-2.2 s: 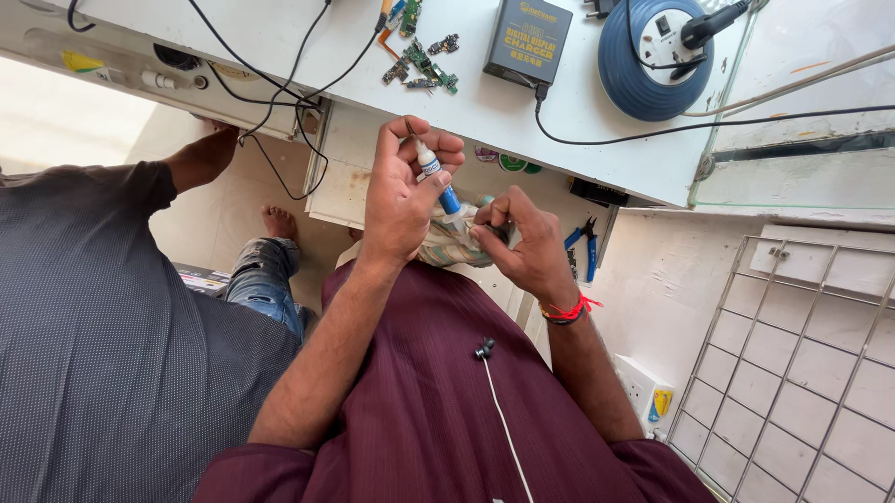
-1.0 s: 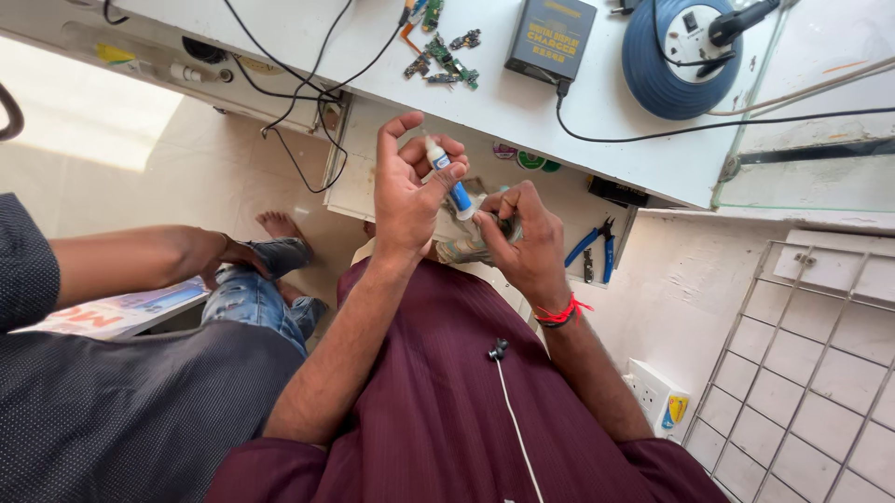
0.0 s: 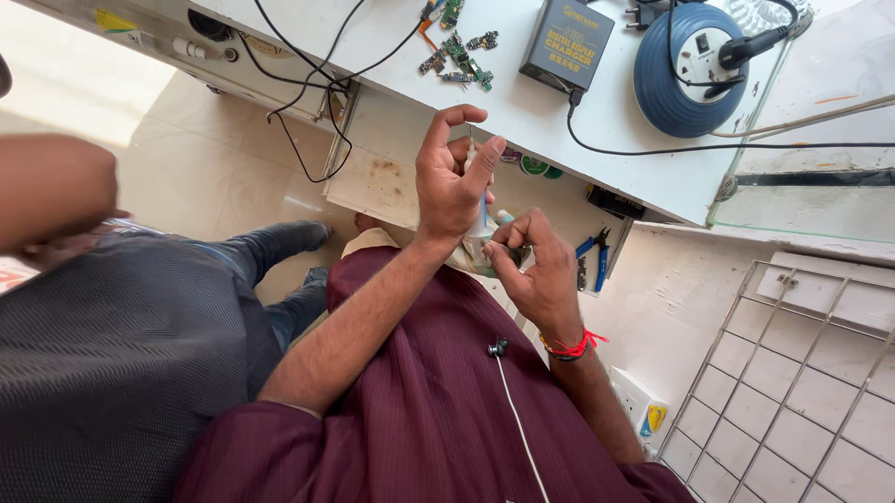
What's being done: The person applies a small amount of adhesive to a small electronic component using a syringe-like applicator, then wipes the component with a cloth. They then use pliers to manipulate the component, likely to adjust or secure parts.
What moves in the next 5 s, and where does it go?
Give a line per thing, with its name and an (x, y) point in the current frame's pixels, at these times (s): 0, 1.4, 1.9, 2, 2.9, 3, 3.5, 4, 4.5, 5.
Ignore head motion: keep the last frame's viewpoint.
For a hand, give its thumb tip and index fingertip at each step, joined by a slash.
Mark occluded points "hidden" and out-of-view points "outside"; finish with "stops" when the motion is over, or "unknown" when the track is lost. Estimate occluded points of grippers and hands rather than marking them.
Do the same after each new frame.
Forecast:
syringe applicator with blue label: (478, 198) (487, 201) (439, 163) (426, 155) (397, 197) (395, 212) (437, 174) (422, 178) (439, 184) (445, 186)
striped cloth: (487, 251) (510, 239) (498, 175) (474, 165) (432, 163) (426, 198) (452, 192) (448, 195) (455, 182) (460, 187)
left hand: (499, 141)/(483, 117) (496, 137)/(487, 129) (409, 84)/(441, 98) (391, 78)/(427, 93) (430, 108)/(461, 114) (469, 153)/(471, 146) (454, 177)/(452, 172) (439, 195)/(433, 179) (447, 199)/(447, 190) (455, 198)/(454, 196)
right hand: (491, 245)/(520, 246) (526, 240)/(555, 230) (465, 208)/(472, 210) (452, 192)/(465, 197) (433, 156)/(447, 123) (460, 162)/(471, 139) (481, 168)/(493, 148) (475, 182)/(486, 160) (482, 177)/(505, 169) (487, 178)/(514, 180)

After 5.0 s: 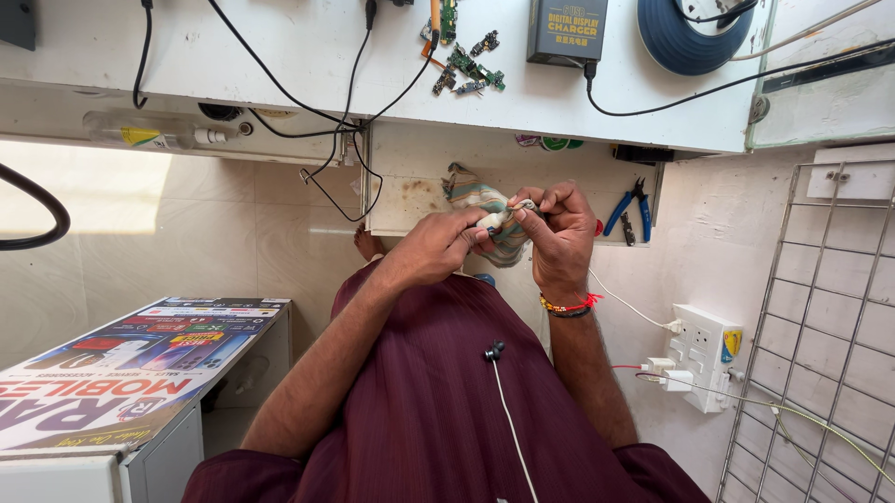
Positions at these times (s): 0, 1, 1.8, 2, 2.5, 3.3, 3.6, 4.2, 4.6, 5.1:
syringe applicator with blue label: (481, 226) (504, 226) (476, 231) (438, 226) (466, 220) (467, 216) (432, 219) (462, 196) (515, 141) (551, 161)
striped cloth: (498, 226) (520, 219) (523, 205) (552, 190) (513, 208) (508, 185) (527, 197) (497, 247) (526, 282) (566, 284)
left hand: (495, 238)/(490, 231) (522, 240)/(500, 223) (488, 239)/(468, 234) (464, 226)/(437, 233) (494, 223)/(469, 224) (479, 224)/(470, 216) (457, 219)/(438, 214) (466, 187)/(467, 174) (521, 151)/(507, 137) (601, 228)/(595, 209)
right hand: (521, 211)/(547, 205) (559, 212)/(592, 215) (573, 178)/(602, 182) (654, 159)/(681, 168) (530, 200)/(556, 186) (509, 201)/(543, 194) (591, 184)/(616, 190) (561, 278)/(563, 263) (572, 325)/(573, 311) (562, 326)/(540, 297)

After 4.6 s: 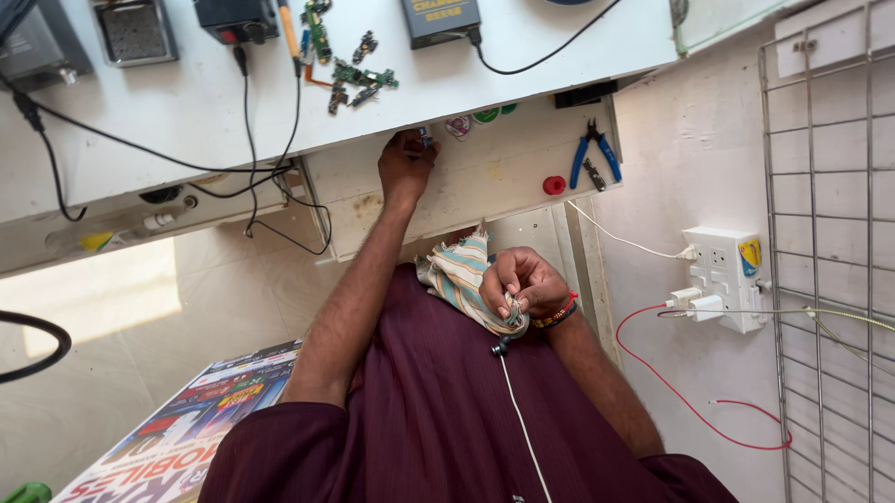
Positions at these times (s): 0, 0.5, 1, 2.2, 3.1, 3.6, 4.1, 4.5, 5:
striped cloth: (464, 279) (516, 261) (558, 253) (413, 217) (392, 223) (395, 240) (381, 239) (383, 231) (388, 230)
small red spool: (554, 184) (554, 184) (544, 182) (384, 166) (393, 163) (402, 167) (368, 163) (380, 176) (380, 178)
left hand: (439, 143)/(422, 135) (542, 189)/(532, 173) (575, 186)/(570, 161) (376, 182)/(362, 150) (377, 177)/(356, 140) (381, 192)/(367, 146) (339, 188)/(327, 142) (350, 183)/(357, 157) (358, 183)/(354, 161)
right hand: (521, 306)/(520, 291) (525, 304)/(497, 283) (586, 254)/(575, 238) (400, 193)/(388, 175) (391, 170)/(393, 144) (411, 163)/(399, 163) (375, 219)/(373, 206) (393, 185)/(379, 169) (398, 180)/(383, 169)

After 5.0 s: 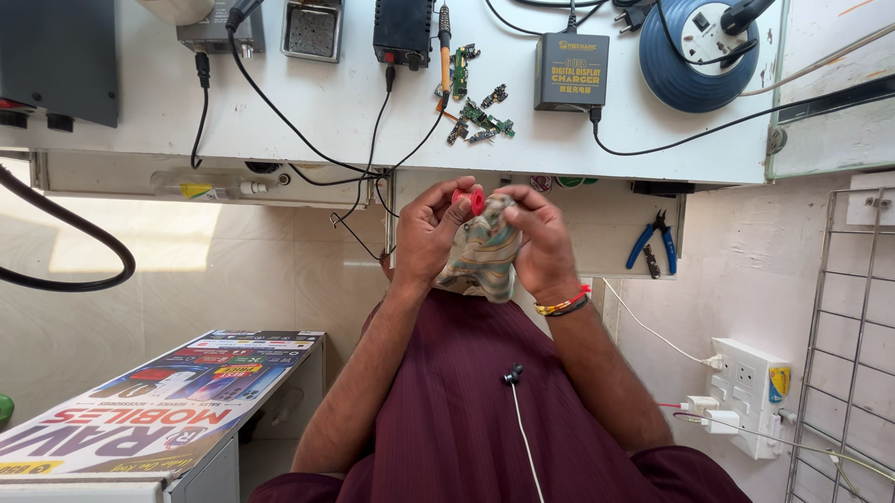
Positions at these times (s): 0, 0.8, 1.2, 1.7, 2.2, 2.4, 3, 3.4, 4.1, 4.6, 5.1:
striped cloth: (484, 251) (485, 260) (501, 261) (544, 268) (578, 283) (590, 284) (579, 291) (539, 269) (491, 239) (511, 264) (603, 286)
small red spool: (468, 201) (476, 209) (489, 206) (511, 214) (536, 226) (539, 236) (516, 225) (495, 204) (479, 186) (486, 217) (488, 184)
left hand: (470, 202)/(471, 181) (483, 212)/(483, 192) (498, 211)/(500, 193) (533, 220)/(532, 201) (565, 238)/(563, 219) (569, 245)/(566, 227) (546, 237)/(542, 218) (518, 208)/(515, 187) (496, 176)/(497, 154) (507, 215)/(510, 194) (523, 187)/(514, 161)
right hand: (509, 211)/(499, 196) (498, 211)/(500, 201) (511, 226)/(512, 218) (544, 228)/(543, 222) (585, 243)/(584, 237) (596, 242)/(595, 236) (595, 271)/(595, 260) (540, 227)/(543, 218) (492, 229)/(494, 216) (537, 286)/(528, 277) (638, 306)/(626, 295)

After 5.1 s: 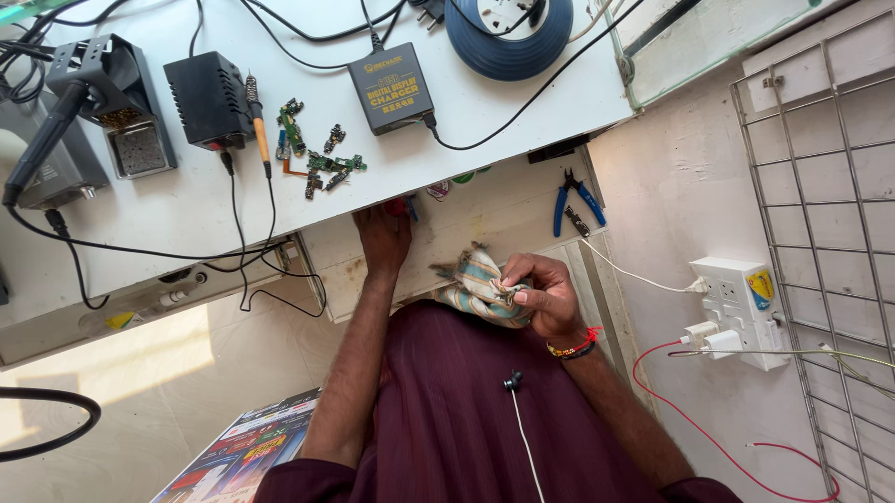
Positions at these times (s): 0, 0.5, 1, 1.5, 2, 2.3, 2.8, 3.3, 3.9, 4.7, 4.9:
striped cloth: (482, 289) (522, 287) (563, 306) (588, 293) (540, 274) (475, 274) (484, 291) (480, 283) (467, 297) (457, 312) (465, 319)
small dark circuit board: (578, 222) (578, 222) (578, 222) (593, 222) (485, 220) (441, 242) (425, 250) (430, 241) (420, 254) (420, 264) (423, 271)
left hand: (406, 208)/(386, 189) (458, 220)/(442, 206) (593, 220)/(571, 196) (600, 215)/(607, 215) (492, 236)/(499, 219) (440, 259)/(437, 232) (390, 252)/(422, 228) (380, 249)/(435, 221) (370, 262)/(420, 232) (375, 268)/(408, 257) (394, 265)/(407, 266)
right hand: (518, 298)/(510, 288) (536, 297)/(524, 288) (580, 330)/(565, 325) (611, 313)/(598, 304) (539, 240)/(539, 227) (446, 260)/(438, 247) (437, 260)/(427, 250) (444, 283)/(429, 268) (442, 298)/(417, 287) (455, 290)/(428, 271) (468, 311)/(439, 304)

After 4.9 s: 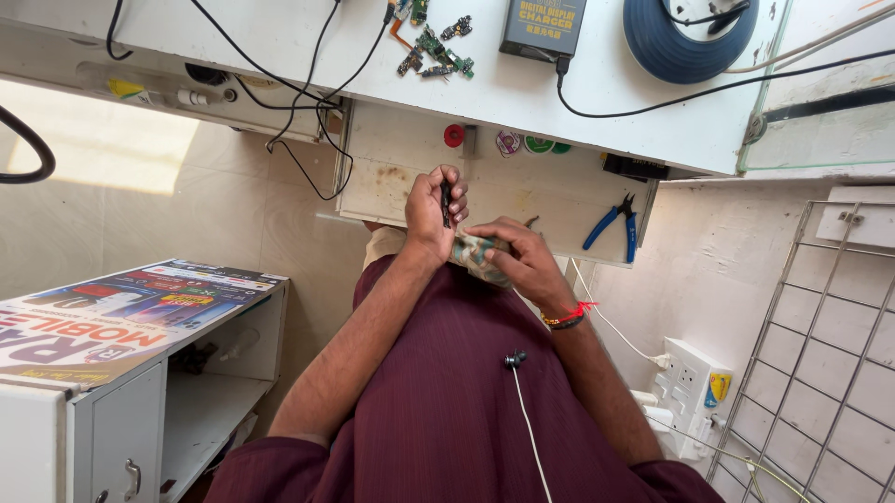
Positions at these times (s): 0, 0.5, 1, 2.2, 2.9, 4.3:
striped cloth: (478, 256) (472, 228) (451, 211) (484, 216) (509, 227) (540, 231)
small dark circuit board: (446, 203) (448, 184) (452, 154) (473, 163) (503, 159) (539, 173)
left hand: (439, 169)/(450, 178) (444, 165)/(457, 147) (439, 133)/(474, 134) (471, 168)/(487, 160) (499, 165)/(512, 148) (536, 187)/(541, 171)
right hand: (486, 251)/(464, 228) (481, 207)/(481, 170) (467, 177)/(451, 150) (513, 184)/(502, 158) (535, 199)/(523, 180) (558, 198)/(555, 181)

